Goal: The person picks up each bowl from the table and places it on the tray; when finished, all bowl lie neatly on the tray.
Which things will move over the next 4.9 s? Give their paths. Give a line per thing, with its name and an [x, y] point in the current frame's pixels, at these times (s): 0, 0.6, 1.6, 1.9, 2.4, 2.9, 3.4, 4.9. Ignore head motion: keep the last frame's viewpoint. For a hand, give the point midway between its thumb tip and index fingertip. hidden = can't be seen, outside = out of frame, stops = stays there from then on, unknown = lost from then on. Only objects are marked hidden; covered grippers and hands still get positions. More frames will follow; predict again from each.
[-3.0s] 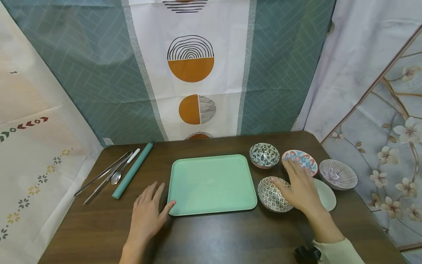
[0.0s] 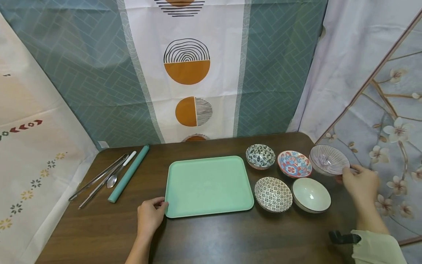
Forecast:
purple striped bowl: [329, 160] [285, 149] [238, 152] [228, 155] [207, 158] [188, 163] [179, 161] [179, 161]
right hand: [350, 166] [300, 151] [250, 149] [240, 152] [218, 154] [199, 158] [194, 158] [265, 157]

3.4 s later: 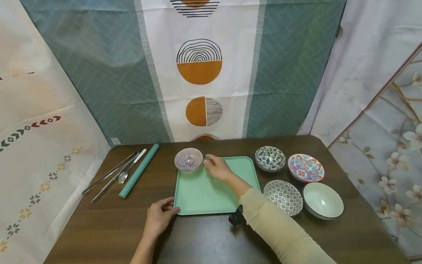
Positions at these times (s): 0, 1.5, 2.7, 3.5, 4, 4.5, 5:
white bowl with dark rim: [323, 201] [323, 201] [323, 201] [323, 201] [328, 188] [307, 174] [274, 171]
right hand: [203, 158] [276, 159] [329, 186] [332, 193] [341, 182] [322, 170] [285, 165]

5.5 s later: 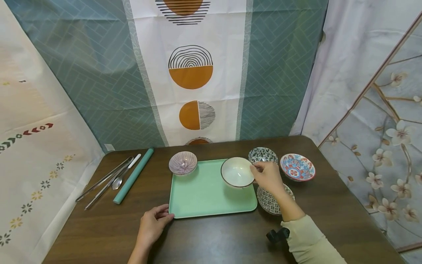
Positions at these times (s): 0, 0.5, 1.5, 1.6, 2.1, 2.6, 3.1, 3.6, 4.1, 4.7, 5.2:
white bowl with dark rim: [238, 172] [225, 176] [200, 188] [197, 189] [183, 195] stops
right hand: [249, 167] [235, 171] [210, 182] [206, 183] [194, 188] [210, 181] [230, 172] [263, 159] [296, 157] [309, 161] [316, 164]

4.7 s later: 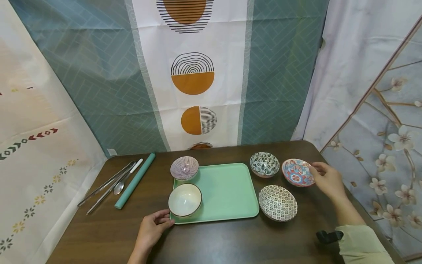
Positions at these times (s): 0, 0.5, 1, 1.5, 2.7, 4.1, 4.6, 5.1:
red and blue floral bowl: [299, 172] [299, 172] [299, 173] [301, 168] [261, 161] [220, 174] [215, 179] [213, 181]
right hand: [311, 165] [319, 169] [313, 172] [314, 169] [273, 157] [229, 172] [225, 179] [222, 179]

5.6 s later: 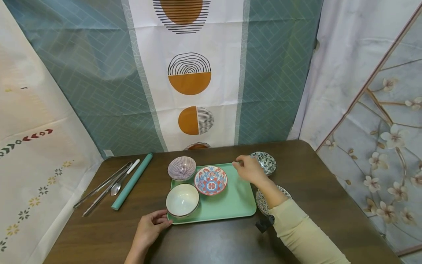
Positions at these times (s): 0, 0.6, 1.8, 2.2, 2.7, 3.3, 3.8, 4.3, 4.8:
dark green leaf-patterned bowl: [263, 163] [263, 163] [262, 164] [261, 152] [242, 158] [237, 164] stops
right hand: [233, 162] [255, 153] [270, 162] [270, 148] [250, 154] [244, 162] [246, 159] [253, 150] [262, 156]

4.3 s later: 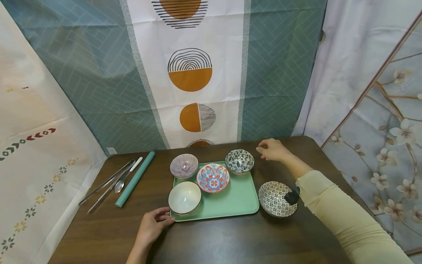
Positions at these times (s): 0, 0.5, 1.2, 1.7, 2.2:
right hand: [256, 148] [265, 153] [279, 171] [282, 184] [281, 188]

